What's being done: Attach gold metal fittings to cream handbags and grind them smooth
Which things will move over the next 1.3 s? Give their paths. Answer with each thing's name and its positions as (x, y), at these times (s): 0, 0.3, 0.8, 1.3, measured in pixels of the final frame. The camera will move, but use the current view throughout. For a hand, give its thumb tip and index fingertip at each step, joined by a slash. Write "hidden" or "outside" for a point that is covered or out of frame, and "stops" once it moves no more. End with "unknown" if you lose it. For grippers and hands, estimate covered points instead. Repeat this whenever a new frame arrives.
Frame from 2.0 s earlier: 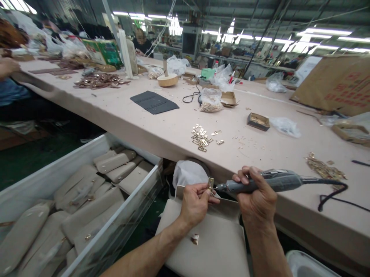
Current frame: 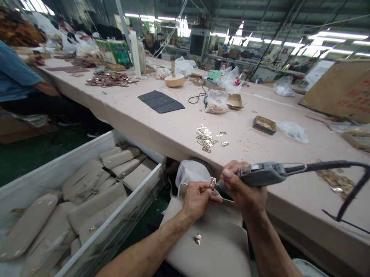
gray corded rotary tool: (254, 176) (238, 165) (225, 163) (228, 179)
right hand: (225, 171)/(231, 180) (212, 171)/(219, 174) (201, 179)/(209, 176) (201, 193)/(210, 189)

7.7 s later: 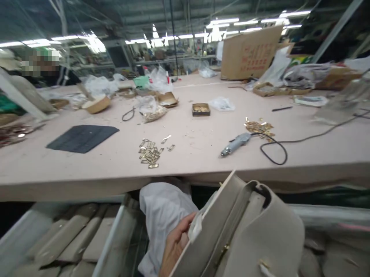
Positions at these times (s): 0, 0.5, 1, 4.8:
cream handbag: hidden (165, 247) (169, 261) hidden

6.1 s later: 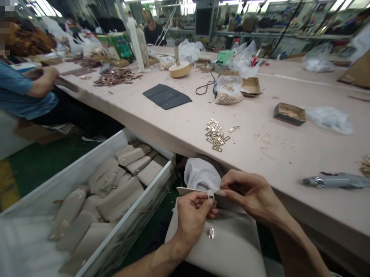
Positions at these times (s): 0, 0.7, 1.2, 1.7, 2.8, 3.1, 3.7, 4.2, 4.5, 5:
cream handbag: (217, 235) (233, 247) (237, 238) (248, 225) (240, 225) (232, 224) (228, 220) (226, 217) (225, 217) (231, 218)
gold rectangular fitting: (235, 162) (229, 202) (234, 203) (243, 199) (242, 201) (235, 200) (230, 200) (228, 198) (228, 198) (232, 188)
left hand: (218, 198)/(213, 197) (232, 207)/(237, 202) (242, 200)/(242, 199) (251, 190)/(244, 199) (246, 195)/(238, 203) (238, 195)/(233, 197) (233, 194)/(227, 193) (233, 190)/(227, 190) (230, 191)/(225, 200) (232, 188)/(233, 201)
right hand: (221, 191)/(223, 191) (228, 194)/(226, 195) (234, 192)/(231, 194) (253, 191)/(247, 190) (244, 208)/(246, 209) (235, 207)/(238, 205) (230, 206)/(234, 205) (228, 204)/(233, 204) (228, 205)/(232, 204) (240, 193)/(233, 188)

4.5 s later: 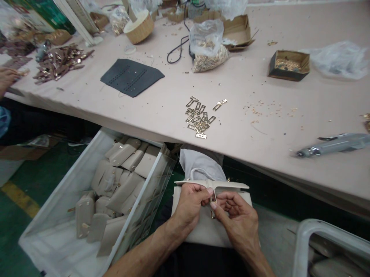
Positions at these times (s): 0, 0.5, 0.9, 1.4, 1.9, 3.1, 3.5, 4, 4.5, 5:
cream handbag: (210, 219) (214, 228) (217, 229) (214, 221) (218, 222) (235, 201) (221, 219) (222, 216) (223, 208) (215, 208)
gold rectangular fitting: (213, 196) (214, 190) (215, 181) (214, 180) (213, 174) (211, 171) (211, 171) (213, 169) (212, 169) (203, 173)
left hand: (215, 190)/(210, 200) (215, 189)/(218, 201) (225, 186)/(226, 187) (224, 182)/(225, 182) (220, 174)/(216, 174) (223, 176)/(213, 171) (218, 171)/(215, 171) (219, 171)/(216, 169) (217, 171)/(214, 171) (208, 174)/(207, 174)
right hand: (214, 203)/(219, 199) (223, 196)/(214, 194) (219, 176)/(216, 177) (217, 174)/(217, 178) (241, 169)/(242, 162) (335, 139)/(364, 144) (323, 141)/(360, 145) (322, 143)/(361, 146) (304, 137)/(336, 130) (200, 141)/(200, 135)

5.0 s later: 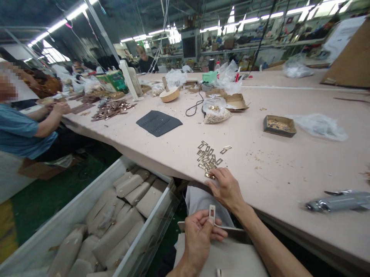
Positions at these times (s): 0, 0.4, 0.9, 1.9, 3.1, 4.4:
cream handbag: (225, 259) (222, 255) (220, 258) outside outside outside
gold rectangular fitting: hidden hidden hidden (216, 211) (215, 219) (216, 218)
left hand: (217, 213)/(216, 215) (216, 211)/(215, 213) (215, 212)/(216, 214) (220, 215)/(223, 209) (219, 221)/(225, 220) (218, 220)/(224, 212)
right hand: (210, 180)/(209, 174) (209, 179)/(209, 176) (214, 178)/(211, 177) (218, 208)/(216, 202) (216, 210)/(215, 210) (218, 212)/(215, 213)

